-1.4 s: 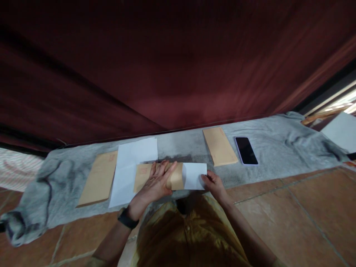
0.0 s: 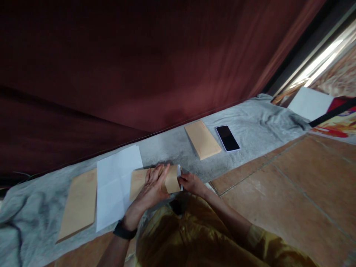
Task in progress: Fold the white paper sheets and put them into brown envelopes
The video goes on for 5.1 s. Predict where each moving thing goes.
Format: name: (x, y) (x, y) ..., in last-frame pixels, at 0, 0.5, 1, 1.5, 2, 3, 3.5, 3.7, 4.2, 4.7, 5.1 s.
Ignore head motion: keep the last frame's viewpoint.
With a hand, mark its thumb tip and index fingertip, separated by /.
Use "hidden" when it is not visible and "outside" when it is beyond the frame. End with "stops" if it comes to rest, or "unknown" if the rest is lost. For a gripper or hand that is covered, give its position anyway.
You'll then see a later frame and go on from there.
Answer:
left hand: (168, 193)/(168, 166) (169, 191)/(170, 165) (169, 191)/(170, 165) (170, 192)/(170, 165) (170, 193)/(170, 165) (170, 194)/(172, 169) (170, 194)/(172, 170) (170, 194)/(172, 171) (171, 194)/(173, 173) (173, 198)/(176, 180) (174, 197)/(179, 183)
right hand: (180, 180)/(179, 187) (181, 180)/(180, 184) (181, 179)/(181, 184) (181, 179)/(181, 183) stops

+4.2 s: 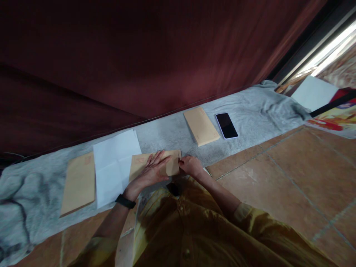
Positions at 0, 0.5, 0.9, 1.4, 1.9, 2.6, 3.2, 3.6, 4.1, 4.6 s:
brown envelope: (155, 166) (155, 165) (155, 165) (155, 165) (160, 156) (171, 150) stops
left hand: (168, 177)/(170, 158) (170, 180)/(174, 164) (171, 179)/(176, 167) (166, 181)/(178, 170) (172, 183)/(175, 170) (172, 159)/(169, 147) (172, 147)/(163, 136) (171, 157)/(171, 147) (175, 178)/(176, 169) (174, 175)/(175, 170)
right hand: (180, 162)/(182, 163) (187, 161)/(185, 163) (176, 151)/(173, 149) (176, 152)/(174, 152) (179, 156)/(184, 156) (188, 162)/(184, 157) (182, 170)/(173, 163) (183, 167)/(177, 160) (189, 171)/(182, 163) (188, 167)/(186, 166)

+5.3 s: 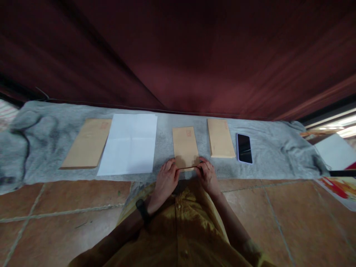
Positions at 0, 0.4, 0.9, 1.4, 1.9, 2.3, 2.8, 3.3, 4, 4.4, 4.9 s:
left hand: (177, 171)/(178, 172) (177, 170)/(178, 168) (187, 186)/(194, 176) (188, 187)/(193, 175) (181, 181)/(189, 170) (183, 184)/(187, 168) (182, 185)/(187, 168) (180, 182)/(182, 168) (186, 184)/(186, 168) (181, 182)/(185, 167) (178, 183)/(181, 169)
right hand: (197, 170)/(196, 169) (197, 169)/(197, 167) (197, 168)/(197, 167) (200, 168)/(199, 163) (197, 166)/(200, 166) (195, 163)/(198, 165) (193, 172)/(190, 165) (189, 179)/(187, 166) (192, 180)/(191, 167) (184, 180)/(185, 166) (189, 181)/(187, 168)

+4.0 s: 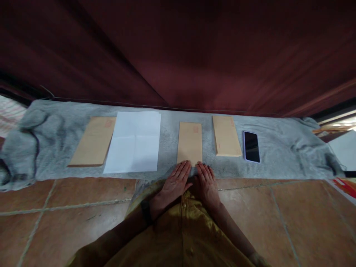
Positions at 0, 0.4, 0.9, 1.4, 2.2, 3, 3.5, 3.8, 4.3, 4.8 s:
left hand: (190, 183)/(190, 166) (186, 180)/(189, 166) (183, 182)/(185, 167) (175, 180)/(183, 167) (177, 178)/(184, 166) (177, 172)/(179, 161) (179, 162)/(176, 159) (180, 163)/(177, 158) (185, 164)/(179, 165) (190, 164)/(185, 165)
right hand: (197, 178)/(196, 166) (189, 179)/(189, 165) (194, 179)/(192, 167) (202, 180)/(198, 167) (191, 178)/(189, 165) (199, 179)/(197, 165) (196, 179)/(194, 166) (195, 178)/(193, 166) (196, 177)/(194, 166) (193, 170)/(191, 159)

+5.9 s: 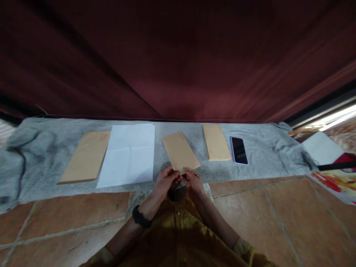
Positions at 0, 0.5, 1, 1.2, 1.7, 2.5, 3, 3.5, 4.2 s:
brown envelope: (180, 152) (187, 145) (182, 150) (181, 151) stops
left hand: (182, 172)/(181, 172) (183, 170)/(182, 168) (180, 169)/(178, 168) (180, 173)/(178, 166) (171, 173)/(172, 163) (168, 172)/(167, 165) (170, 187)/(178, 176) (176, 188)/(179, 176) (178, 189)/(179, 175)
right hand: (185, 169)/(186, 173) (196, 162)/(192, 165) (186, 173)/(182, 162) (184, 176)/(180, 166) (184, 178)/(180, 169) (179, 184)/(174, 174) (181, 185)/(175, 174) (184, 186)/(181, 173) (190, 186)/(187, 174)

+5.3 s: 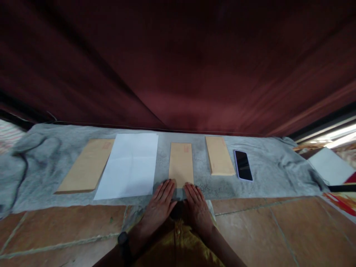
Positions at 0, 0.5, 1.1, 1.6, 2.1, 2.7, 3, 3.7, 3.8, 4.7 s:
brown envelope: (181, 164) (181, 164) (180, 165) (181, 164) (181, 164) (182, 164) (182, 164) (181, 163) (181, 163) (199, 157)
left hand: (175, 200)/(176, 186) (186, 177)/(186, 164) (189, 165)/(189, 152) (179, 191)/(180, 174) (182, 181)/(184, 167) (176, 181)/(176, 169) (169, 188)/(171, 175) (174, 184)/(172, 179) (176, 184)/(173, 186) (186, 178)/(185, 181)
right hand: (188, 202)/(184, 188) (189, 203)/(184, 188) (191, 204)/(184, 188) (190, 204)/(184, 188) (190, 204)/(184, 187) (192, 205)/(185, 188) (190, 204)/(185, 188) (190, 202)/(186, 187) (190, 201)/(186, 187) (213, 175)/(213, 180)

